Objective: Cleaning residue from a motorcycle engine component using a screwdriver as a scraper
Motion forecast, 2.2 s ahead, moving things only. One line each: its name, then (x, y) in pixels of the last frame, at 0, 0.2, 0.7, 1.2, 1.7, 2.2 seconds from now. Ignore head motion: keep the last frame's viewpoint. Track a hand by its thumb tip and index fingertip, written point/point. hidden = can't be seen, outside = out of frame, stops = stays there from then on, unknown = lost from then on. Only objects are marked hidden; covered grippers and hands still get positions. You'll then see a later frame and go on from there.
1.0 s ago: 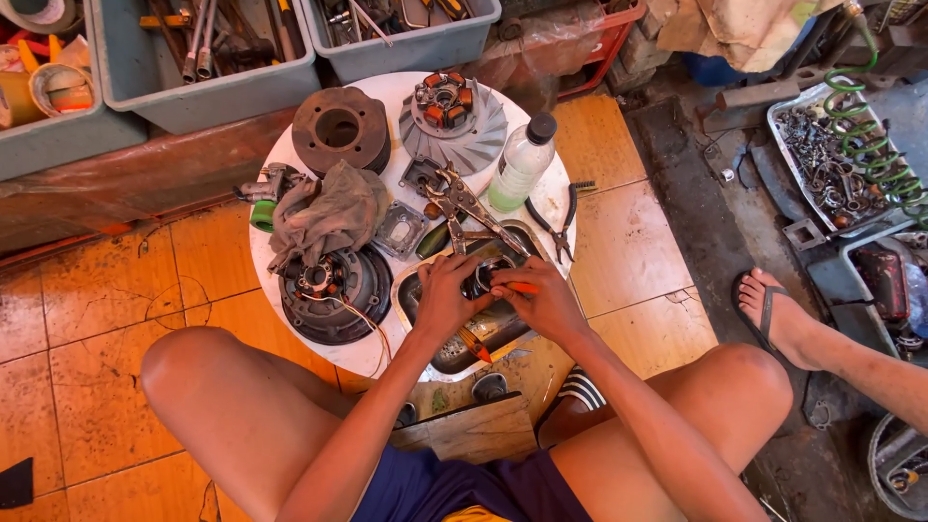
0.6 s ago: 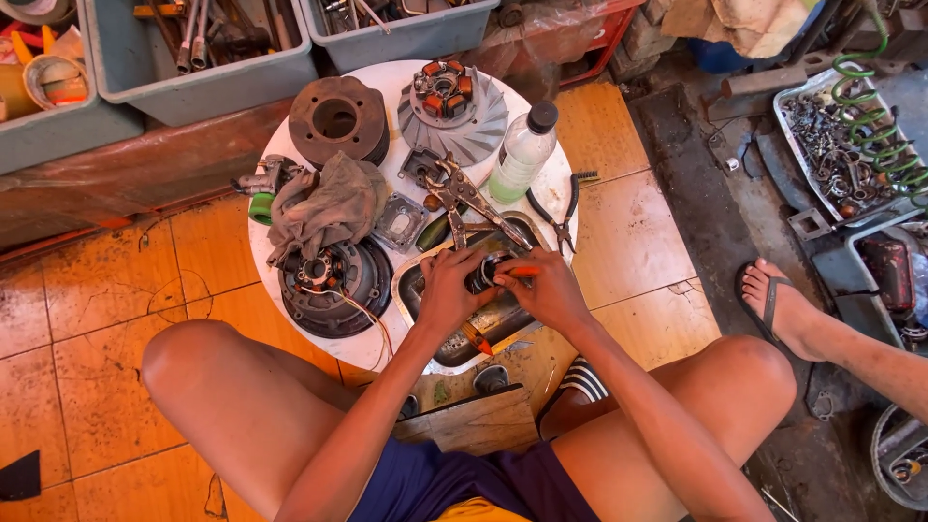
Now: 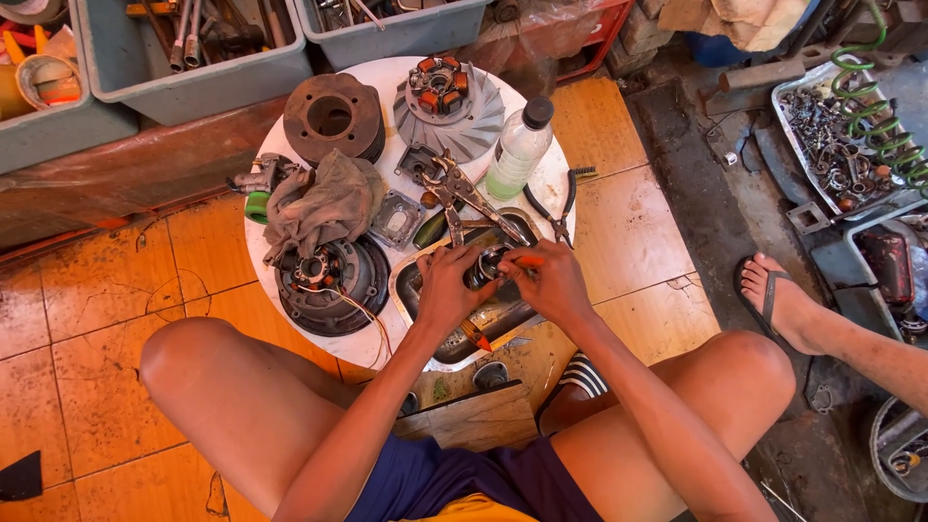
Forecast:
orange-handled scraper tool: (525, 261) (547, 243) (545, 242) (521, 260) (525, 250) (554, 245)
right hand: (500, 261)/(501, 260) (516, 244)/(519, 248) (526, 246)/(530, 252) (503, 262)/(502, 259) (502, 255)/(505, 259) (535, 248)/(555, 268)

